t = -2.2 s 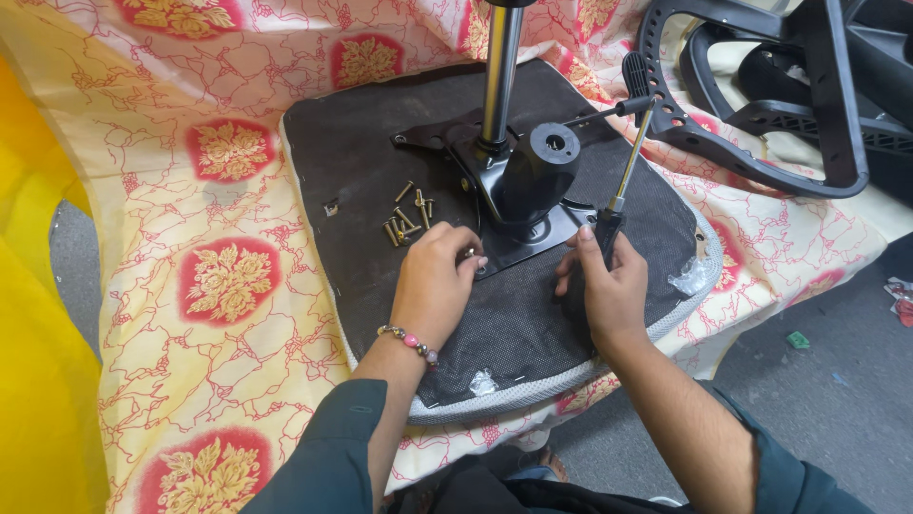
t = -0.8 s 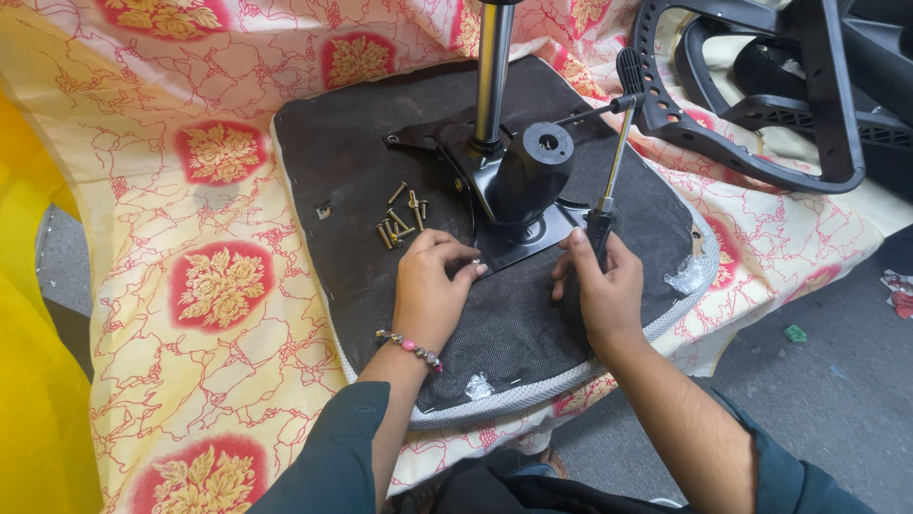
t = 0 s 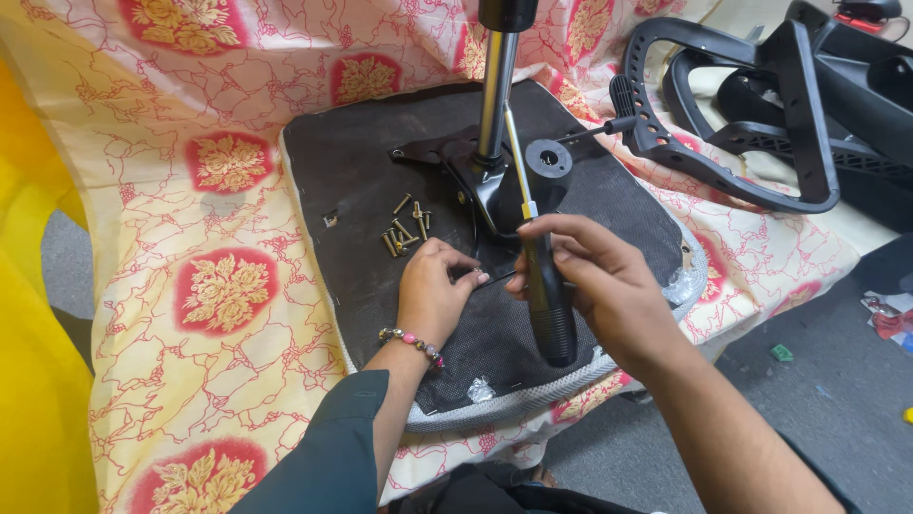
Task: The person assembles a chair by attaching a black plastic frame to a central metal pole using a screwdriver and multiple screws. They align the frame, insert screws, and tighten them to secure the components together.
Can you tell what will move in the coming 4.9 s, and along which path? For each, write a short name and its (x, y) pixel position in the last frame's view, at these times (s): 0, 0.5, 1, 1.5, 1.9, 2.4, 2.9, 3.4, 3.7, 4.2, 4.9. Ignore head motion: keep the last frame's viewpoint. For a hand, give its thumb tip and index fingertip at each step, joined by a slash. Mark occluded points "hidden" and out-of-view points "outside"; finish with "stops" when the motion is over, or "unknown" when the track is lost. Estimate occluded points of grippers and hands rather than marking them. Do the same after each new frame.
black-handled screwdriver: (535, 237) (554, 237) (541, 230) (502, 213) (473, 198) (494, 203) (493, 188) (489, 189) (494, 193) (481, 190) (490, 192)
left hand: (485, 279)/(476, 268) (483, 278)/(472, 269) (482, 278)/(474, 269) (484, 280)/(476, 260) (474, 269)/(475, 263) (473, 263)/(475, 254) (490, 277)/(477, 265) (480, 267)/(478, 257) stops
right hand: (556, 257)/(527, 231) (548, 245)/(543, 224) (524, 237)/(527, 223) (468, 222)/(497, 213) (459, 213)/(453, 205) (468, 209)/(491, 184) (482, 211)/(492, 205) (481, 208)/(461, 195) (476, 227)/(480, 193) (482, 212)/(466, 204) (488, 218)/(465, 201)

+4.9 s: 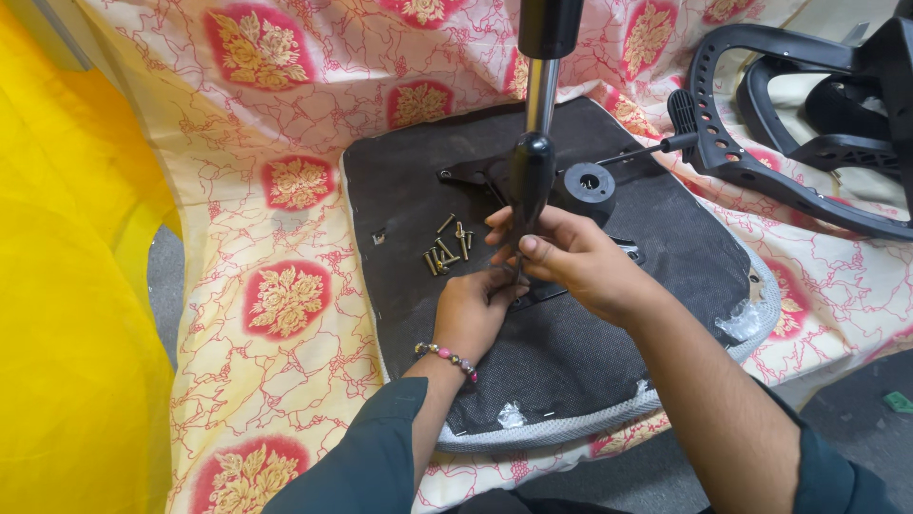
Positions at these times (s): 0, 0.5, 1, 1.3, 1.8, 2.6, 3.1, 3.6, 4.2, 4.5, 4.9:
black-handled screwdriver: (524, 214) (528, 211) (524, 212) (527, 210) (534, 219) (503, 223) (518, 217) (522, 233) (542, 227) (528, 228) (544, 220)
left hand: (522, 286)/(519, 279) (520, 283)/(516, 272) (523, 284)/(519, 269) (520, 282)/(519, 277) (521, 285)/(515, 270) (511, 287)/(509, 270) (524, 283)/(517, 272) (521, 285)/(519, 273) (530, 296)/(521, 275) (533, 311)/(519, 280) (529, 304)/(520, 279)
right hand: (520, 241)/(499, 223) (510, 230)/(509, 206) (501, 232)/(536, 218) (513, 232)/(502, 210) (499, 233)/(524, 207) (486, 249)/(516, 218) (511, 249)/(507, 224) (493, 254)/(506, 217) (504, 235)/(526, 204) (495, 251)/(504, 227) (509, 224)/(507, 192)

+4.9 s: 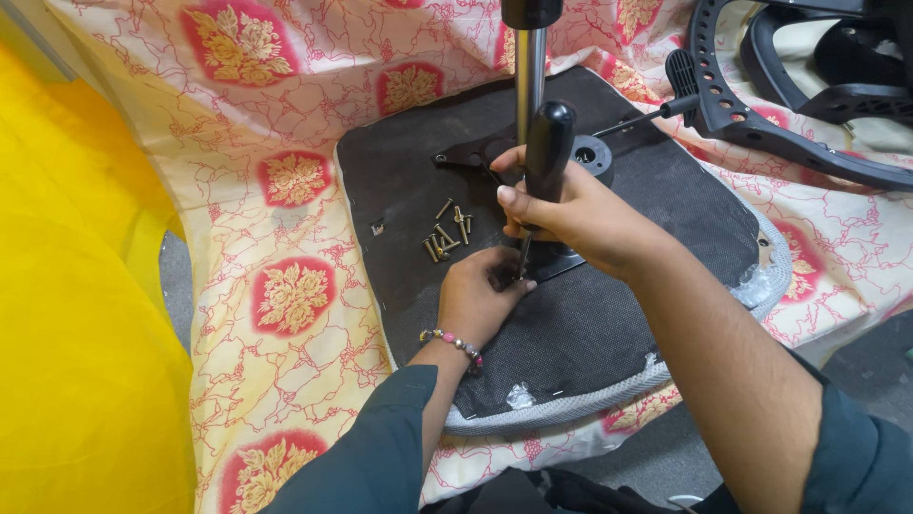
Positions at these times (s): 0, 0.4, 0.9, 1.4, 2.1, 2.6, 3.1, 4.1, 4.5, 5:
black-handled screwdriver: (539, 198) (524, 206) (505, 212) (544, 173) (536, 204) (517, 230) (502, 225) (507, 221) (486, 230) (494, 242)
brass screw: (521, 276) hidden hidden hidden (476, 289) hidden hidden hidden hidden hidden
left hand: (531, 286)/(521, 262) (532, 278)/(520, 261) (533, 273)/(489, 204) (611, 134)/(572, 151) (589, 175)/(580, 181) (529, 263)/(518, 237) (519, 290)/(522, 271) stops
right hand: (503, 205)/(500, 173) (509, 237)/(510, 213) (477, 227)/(516, 212) (515, 217)/(526, 198) (549, 142)/(513, 119) (506, 189)/(516, 164) (501, 190)/(489, 156) (485, 200)/(527, 173) (482, 216)/(461, 165) (475, 199)/(525, 199)

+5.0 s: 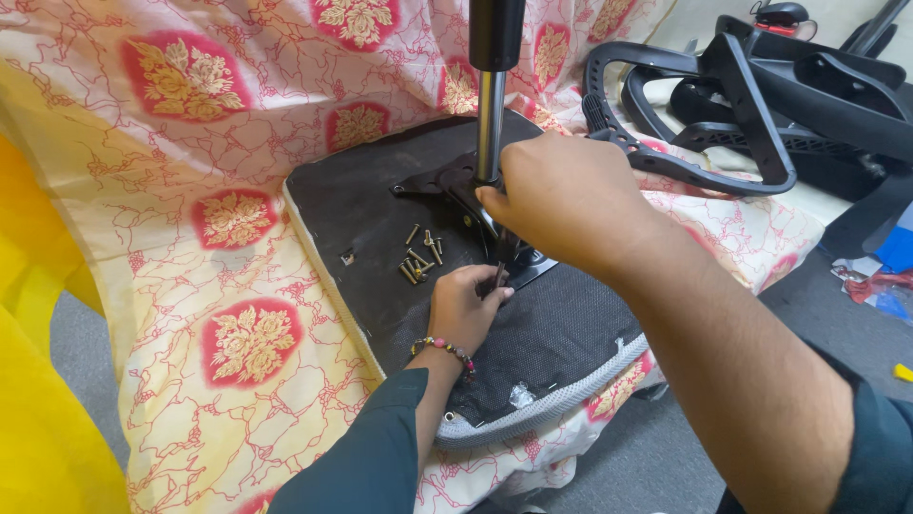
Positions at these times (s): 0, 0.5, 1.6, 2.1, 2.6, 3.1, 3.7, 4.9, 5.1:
black-handled screwdriver: (508, 240) (520, 233) (521, 233) (520, 232) (505, 238) (502, 222) (515, 236) (563, 229) (557, 244)
right hand: (490, 202)/(531, 201) (519, 236)/(508, 210) (513, 180)/(557, 180) (517, 214)/(537, 193) (463, 192)/(492, 160) (503, 208)/(482, 160) (500, 193)/(535, 171) (592, 188)/(613, 189) (579, 204)/(599, 204)

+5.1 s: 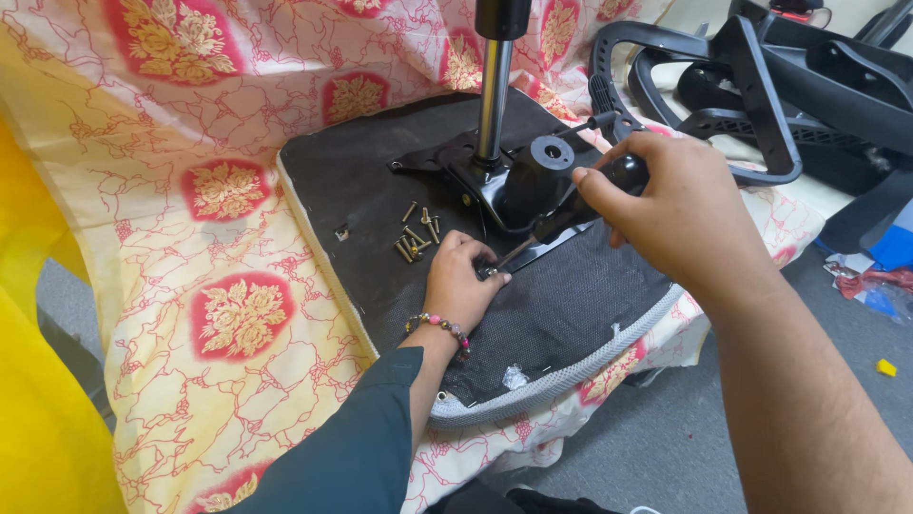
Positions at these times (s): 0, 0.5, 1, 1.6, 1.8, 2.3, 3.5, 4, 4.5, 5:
black-handled screwdriver: (558, 221) (546, 225) (511, 211) (513, 198) (510, 201) (511, 201) (503, 201) (522, 205) (518, 197) (511, 205)
left hand: (507, 281)/(492, 264) (506, 281)/(492, 265) (504, 273)/(490, 265) (503, 269)/(491, 265) (505, 266)/(497, 258) (501, 265)/(497, 257) (504, 261)/(493, 259) (509, 269)/(497, 257) (503, 260)/(500, 254) (501, 270)/(500, 259)
right hand: (582, 180)/(602, 181) (567, 192)/(590, 192) (491, 161)/(530, 153) (499, 136)/(535, 129) (482, 148)/(536, 146) (499, 184)/(491, 143) (481, 159)/(489, 134) (508, 141)/(561, 131) (529, 156)/(551, 133) (524, 181)/(513, 142)

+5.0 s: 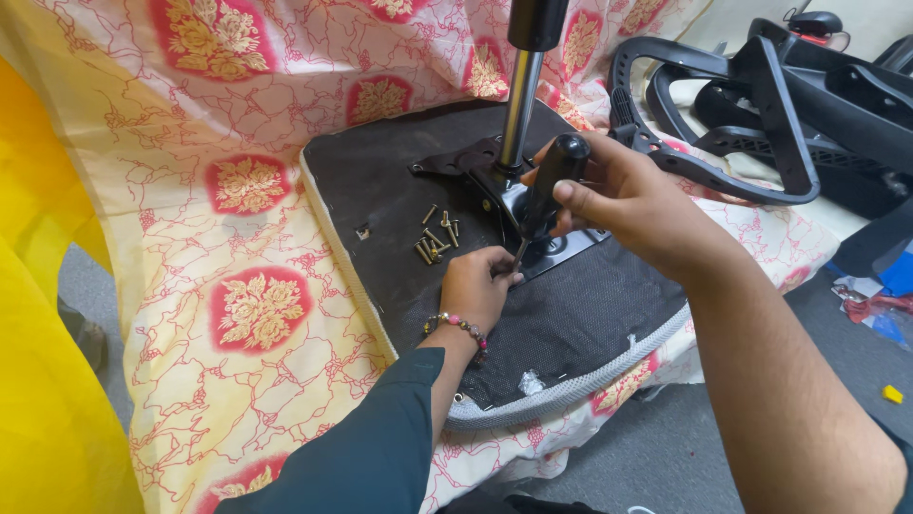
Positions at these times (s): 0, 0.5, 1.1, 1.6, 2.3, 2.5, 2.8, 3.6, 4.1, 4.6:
black-handled screwdriver: (538, 213) (549, 217) (594, 272) (595, 278) (605, 280) (620, 274) (689, 226) (693, 218) (700, 175) (709, 146)
brass screw: hidden hidden hidden hidden (458, 246) (498, 242) hidden hidden (609, 214) (599, 219)
left hand: (519, 276)/(517, 265) (522, 281)/(522, 258) (523, 278)/(516, 245) (447, 254)/(434, 241) (447, 241)/(446, 236) (485, 230)/(485, 224) (611, 245)/(614, 236) (605, 211)/(614, 203) (609, 219)/(611, 199) (606, 222)/(602, 211)
right hand: (554, 191)/(542, 152) (543, 180)/(570, 181) (652, 243)/(636, 256) (653, 245)/(635, 253) (661, 249)/(636, 268) (675, 246)/(646, 261) (766, 218)/(718, 211) (754, 203)/(713, 205) (748, 155)/(733, 155) (718, 141)/(729, 115)

